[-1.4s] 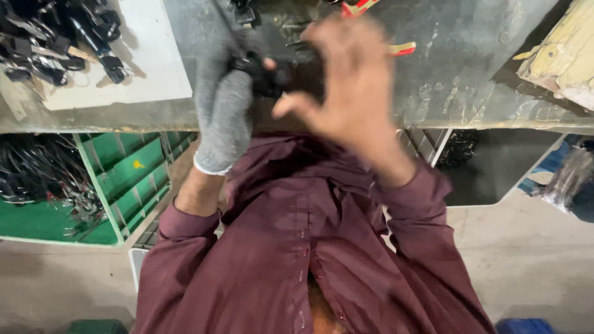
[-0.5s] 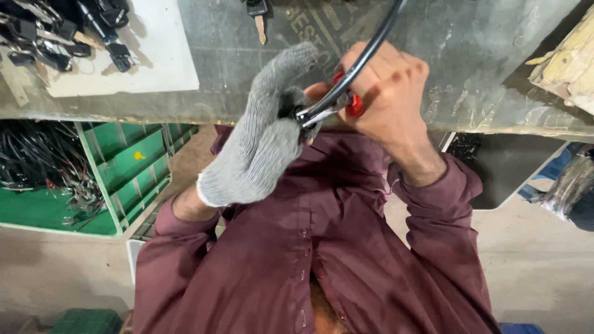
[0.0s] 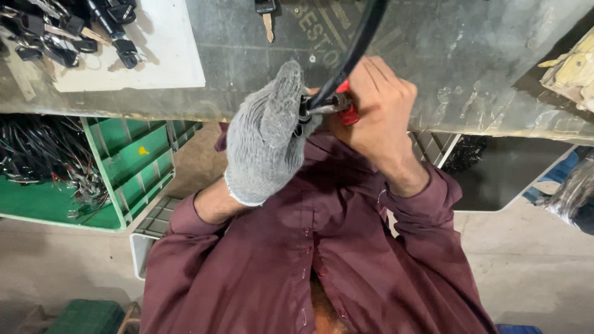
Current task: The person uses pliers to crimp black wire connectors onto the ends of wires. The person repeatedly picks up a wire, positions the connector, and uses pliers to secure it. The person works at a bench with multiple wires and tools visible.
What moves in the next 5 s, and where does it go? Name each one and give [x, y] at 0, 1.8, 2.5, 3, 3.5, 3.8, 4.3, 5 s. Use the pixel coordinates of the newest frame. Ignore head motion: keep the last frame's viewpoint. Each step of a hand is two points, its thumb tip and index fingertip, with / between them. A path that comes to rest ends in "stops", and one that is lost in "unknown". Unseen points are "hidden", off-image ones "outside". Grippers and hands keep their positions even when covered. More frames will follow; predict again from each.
red-handled needle-nose pliers: [342, 104] [395, 23] [413, 23] stops
black key switch with cable: hidden hidden [268, 177] [259, 75] [413, 174] [321, 68] [282, 100] [328, 76]
right hand: [326, 102]/[340, 83] [352, 38]/outside [266, 181]/[255, 166] [317, 125]/[338, 101] outside [363, 89]/[359, 39] [344, 101]/[342, 63] [345, 102]/[345, 77]

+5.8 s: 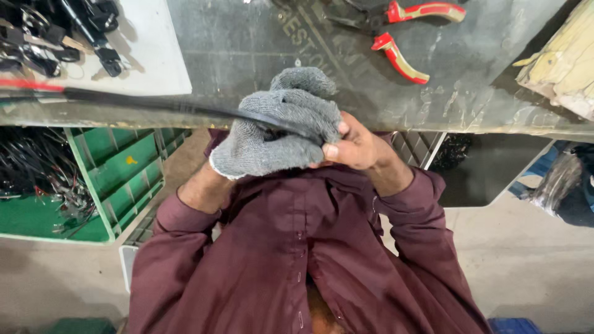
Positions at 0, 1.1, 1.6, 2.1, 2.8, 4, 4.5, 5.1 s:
red-handled needle-nose pliers: [391, 28] [357, 99] [342, 104] [337, 101] [333, 112] [349, 112] [351, 49] [434, 22]
black key switch with cable: [274, 122] [337, 94] [329, 110] [319, 83] [343, 127] [348, 142] outside hidden
left hand: [315, 158]/[328, 131] [308, 125]/[329, 84] [310, 154]/[302, 74] [295, 121]/[291, 73] [317, 164]/[327, 97] [299, 127]/[326, 83] [16, 41]/outside [224, 8]/outside
right hand: [327, 153]/[299, 119] [345, 93]/[340, 70] [307, 101]/[336, 84] [333, 104]/[345, 91] [294, 108]/[320, 94] [314, 80]/[336, 71] [316, 74]/[357, 23] [383, 24]/[429, 2]

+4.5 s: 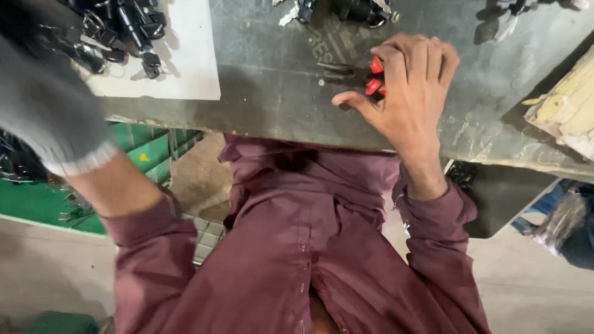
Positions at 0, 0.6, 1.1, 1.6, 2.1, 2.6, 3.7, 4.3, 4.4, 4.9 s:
red-handled needle-nose pliers: [373, 76] [456, 60] stops
black key switch with cable: hidden hidden [269, 145] [323, 105] [420, 197] [326, 89] [305, 95] [324, 97] [312, 119] [347, 89]
left hand: [73, 43]/[54, 22] [261, 30]/[256, 5] [318, 115]/[329, 102] [290, 94]/[313, 85] [390, 206]/[395, 202] [317, 104]/[322, 74] [331, 116]/[311, 75] [344, 134]/[360, 105] [337, 155]/[355, 131] [337, 118]/[341, 83]
right hand: [337, 96]/[381, 53] [407, 58]/[451, 42] [302, 181]/[282, 178] [340, 111]/[342, 109] outside/[573, 231] [345, 126]/[348, 92] [344, 123]/[342, 91] [340, 128]/[336, 118] [341, 150]/[329, 129] [350, 123]/[356, 96]

